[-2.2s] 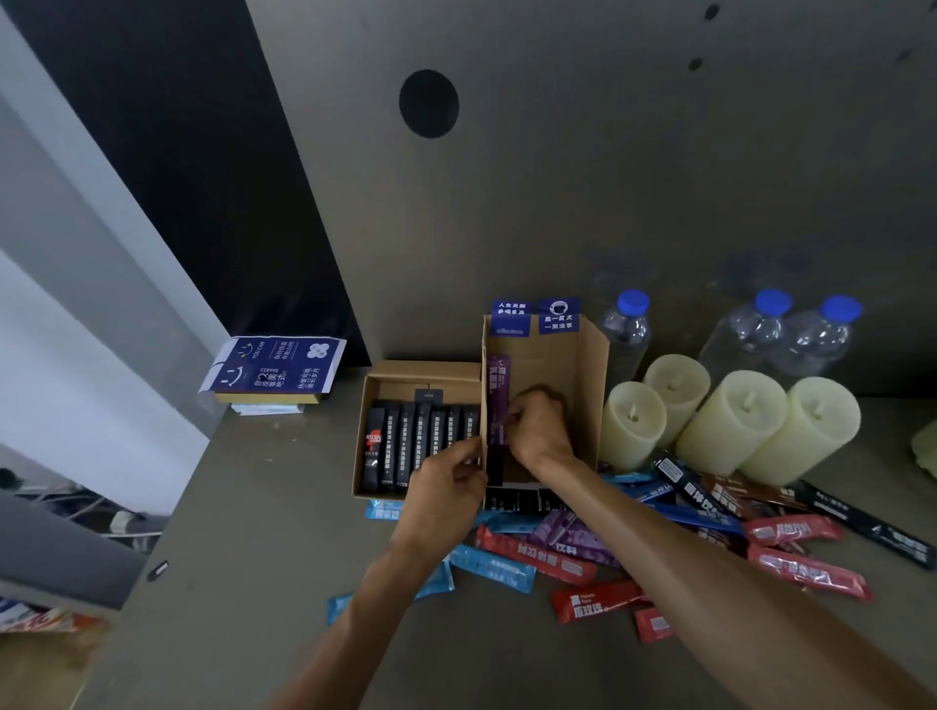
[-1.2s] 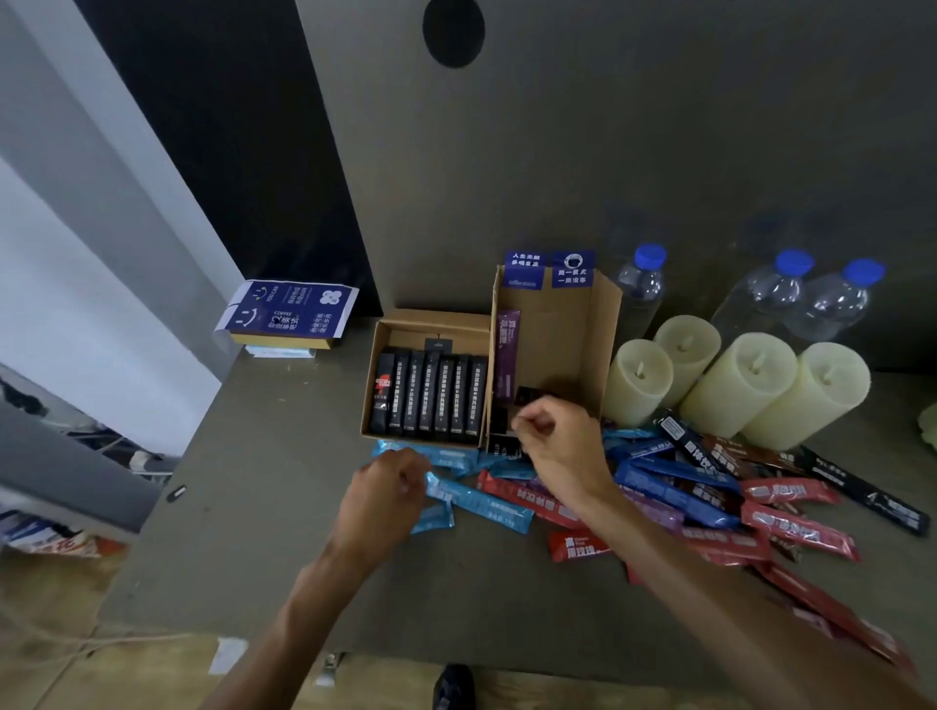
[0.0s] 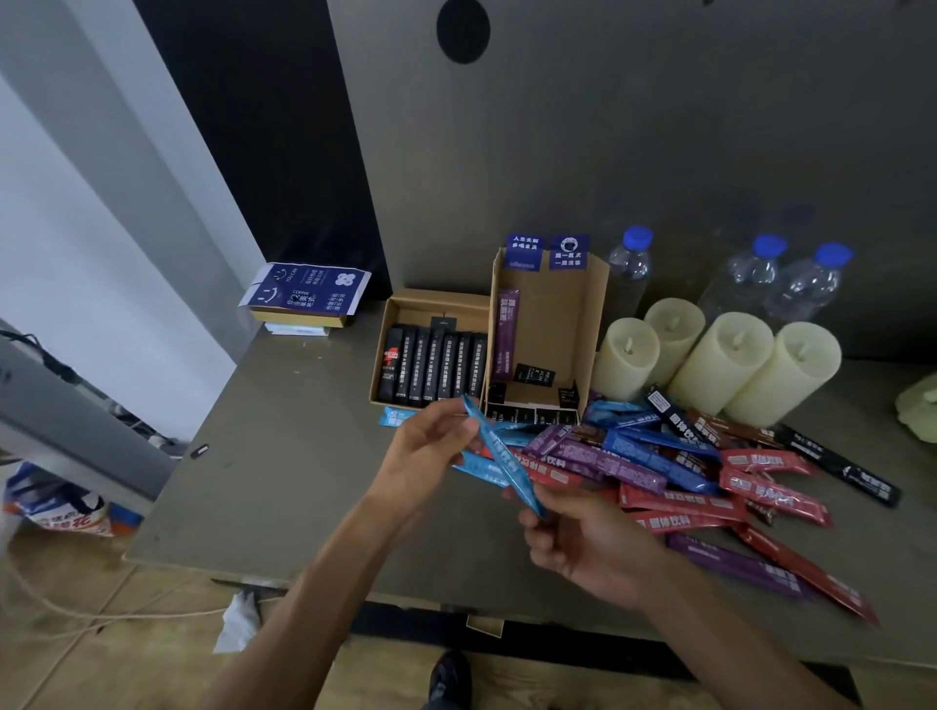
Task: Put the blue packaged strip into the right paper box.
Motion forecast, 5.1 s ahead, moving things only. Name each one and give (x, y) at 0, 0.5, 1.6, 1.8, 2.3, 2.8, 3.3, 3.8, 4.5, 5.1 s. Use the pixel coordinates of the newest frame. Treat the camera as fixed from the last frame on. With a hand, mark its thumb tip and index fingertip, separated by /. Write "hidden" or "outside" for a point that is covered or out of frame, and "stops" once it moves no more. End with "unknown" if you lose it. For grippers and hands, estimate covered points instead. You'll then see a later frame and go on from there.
light blue packaged strip: (502, 455) (506, 448) (519, 440) (520, 417) (530, 374) (522, 334) stops
light blue packaged strip: (482, 468) (482, 468) (482, 468) (482, 468) (482, 468) (482, 468) (482, 468) (485, 461) (504, 481) (535, 458)
left hand: (472, 424)/(479, 413) (504, 407)/(485, 416) (489, 475)/(484, 460) (504, 447)/(487, 438) (502, 411)/(509, 412) (491, 378)/(489, 371) (490, 377)/(487, 371) (458, 443)/(469, 437) (487, 487)/(488, 475) (476, 430)/(484, 419)
right hand: (527, 493)/(500, 501) (522, 485)/(515, 476) (509, 436)/(508, 450) (520, 416)/(511, 417) (511, 395)/(507, 396) (529, 347)/(529, 343) (532, 348)/(528, 349) (526, 397)/(520, 398) (556, 478)/(548, 484) (578, 484)/(572, 474)

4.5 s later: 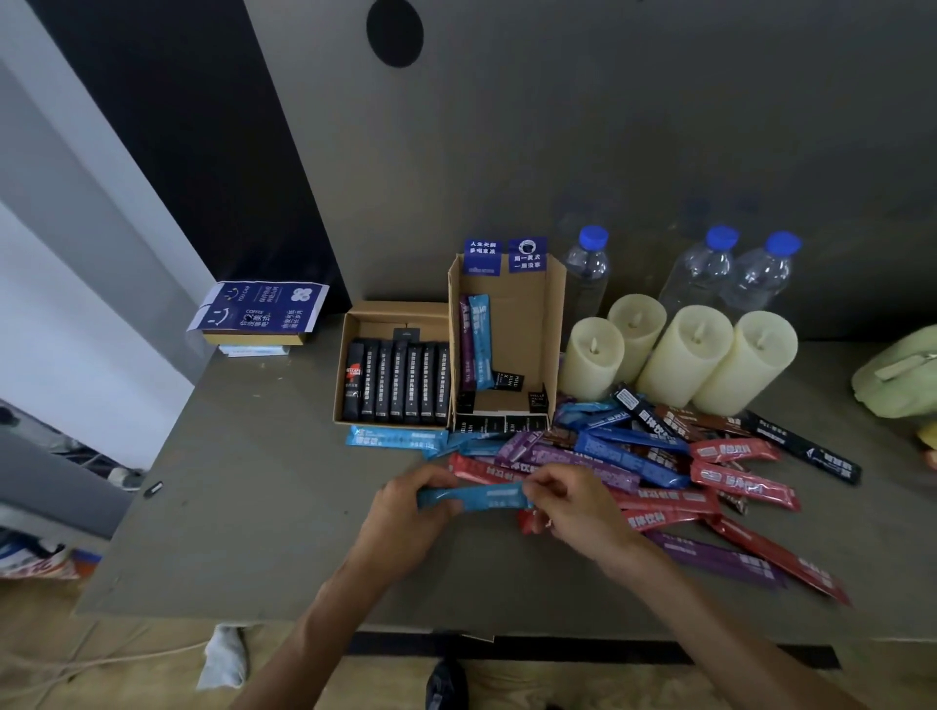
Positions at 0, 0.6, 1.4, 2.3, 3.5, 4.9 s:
light blue packaged strip: (474, 498) (502, 472) (502, 414) (499, 332) (492, 335) (492, 338)
left hand: (459, 503)/(459, 490) (443, 446)/(450, 434) (508, 431)/(506, 428) (450, 361)/(450, 366) (453, 359)/(451, 366) (393, 500)/(401, 455)
right hand: (528, 487)/(521, 494) (550, 493)/(544, 483) (524, 460)/(525, 458) (496, 366)/(513, 344) (478, 358)/(500, 351) (460, 472)/(448, 469)

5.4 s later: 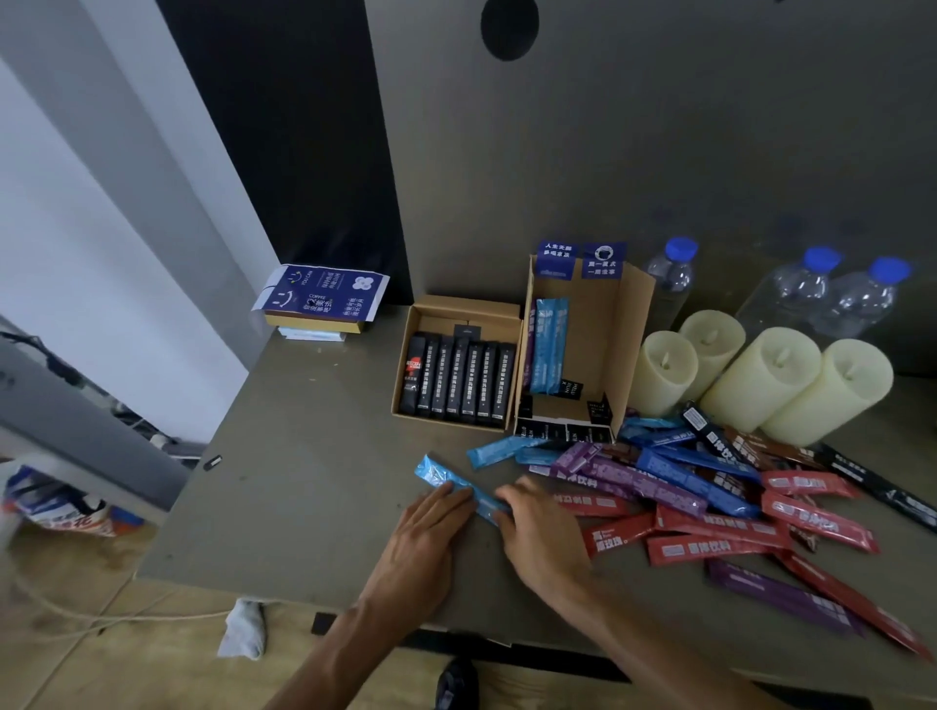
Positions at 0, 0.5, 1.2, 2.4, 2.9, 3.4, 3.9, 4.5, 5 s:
light blue packaged strip: (464, 489) (494, 463) (555, 414) (567, 344) stops
left hand: (440, 540)/(470, 503) (503, 474)/(500, 493) (557, 442)/(559, 443) (521, 381)/(518, 375) (522, 380)/(519, 377) (523, 380)/(520, 379) (522, 380)/(518, 379) (512, 391)/(517, 387) (486, 410)/(495, 402)
right hand: (489, 504)/(488, 485) (514, 505)/(516, 502) (550, 460)/(566, 448) (563, 380)/(582, 348) (563, 377)/(577, 353) (552, 360)/(575, 351) (555, 360)/(580, 351) (552, 355)/(573, 352) (555, 365)/(570, 361)

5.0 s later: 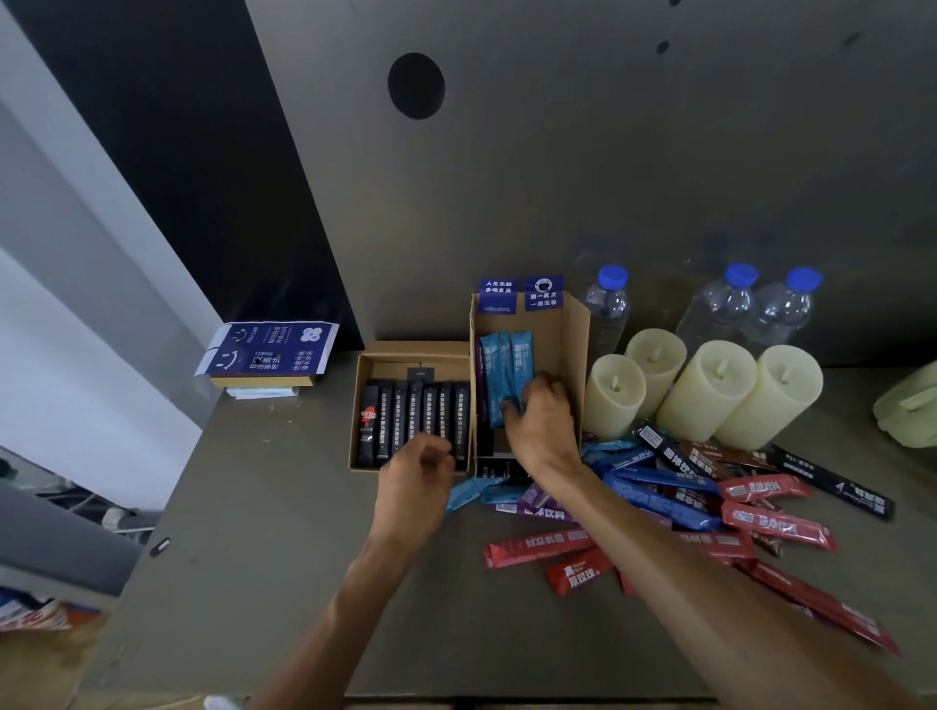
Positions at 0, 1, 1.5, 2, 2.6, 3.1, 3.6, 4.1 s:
light blue packaged strip: (471, 490) (450, 520) (464, 540) (497, 505) (528, 443) (538, 378) (535, 369) (532, 367)
left hand: (443, 456)/(451, 446) (414, 542)/(424, 537) (431, 489)/(447, 491) (499, 526)/(501, 536) (532, 462)/(535, 473) (542, 396)/(538, 393) (535, 401)/(528, 369) (527, 414)/(533, 363)
right hand: (509, 400)/(524, 393) (527, 544)/(522, 532) (502, 557)/(493, 555) (529, 537)/(523, 534) (568, 491)/(563, 488) (573, 458)/(573, 455) stops

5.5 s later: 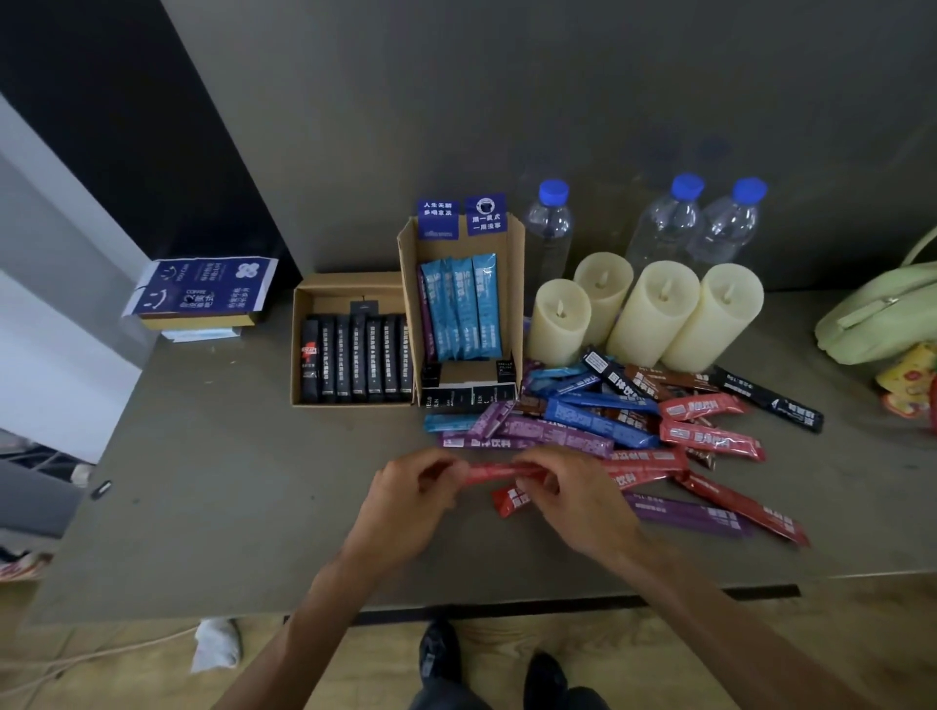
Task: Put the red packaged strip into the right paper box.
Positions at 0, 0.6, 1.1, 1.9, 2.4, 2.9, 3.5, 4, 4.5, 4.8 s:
red packaged strip: (495, 471) (507, 445) (508, 432) (499, 306) (499, 308) (502, 303) (502, 303) (501, 299) (501, 308) (501, 308)
left hand: (465, 465)/(467, 475) (450, 444)/(460, 470) (495, 479)/(499, 472) (490, 329)/(495, 328) (489, 335)/(490, 335) (483, 333)/(495, 333) (497, 349)/(499, 304) (492, 335)/(493, 296) (477, 328)/(465, 291) (473, 328)/(469, 295)
right hand: (514, 486)/(507, 466) (543, 430)/(538, 442) (505, 445)/(498, 443) (530, 408)/(526, 411) (531, 406)/(527, 411) (527, 409)/(523, 414) (514, 388)/(517, 401) stops

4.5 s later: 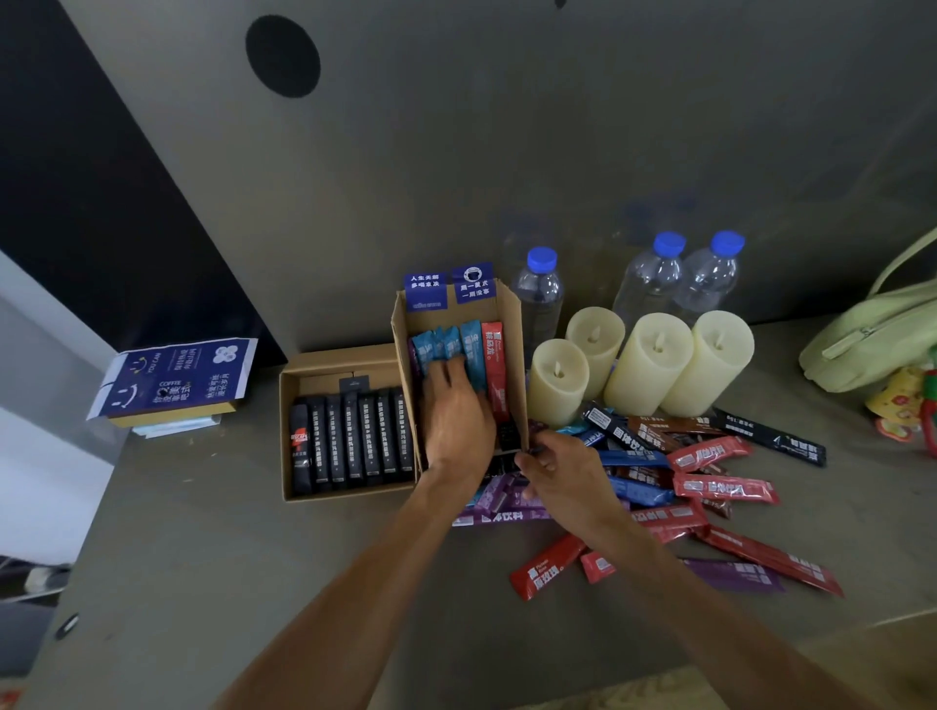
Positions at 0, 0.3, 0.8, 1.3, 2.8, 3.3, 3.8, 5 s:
red packaged strip: (549, 565) (549, 565) (549, 565) (549, 565) (540, 542) (530, 538) (515, 509) (483, 369)
left hand: (475, 395)/(458, 359) (470, 396)/(463, 363) (473, 391)/(462, 357) (473, 399)/(464, 365) (513, 555)/(524, 526) (497, 525)/(493, 474) (498, 507)/(494, 496) (483, 399)/(473, 363)
right hand: (520, 455)/(523, 465) (521, 456)/(523, 468) (521, 456)/(520, 463) (517, 458)/(521, 465) (588, 561)/(581, 515) (574, 587)/(572, 594) (550, 558)/(545, 564) (528, 460)/(530, 466)

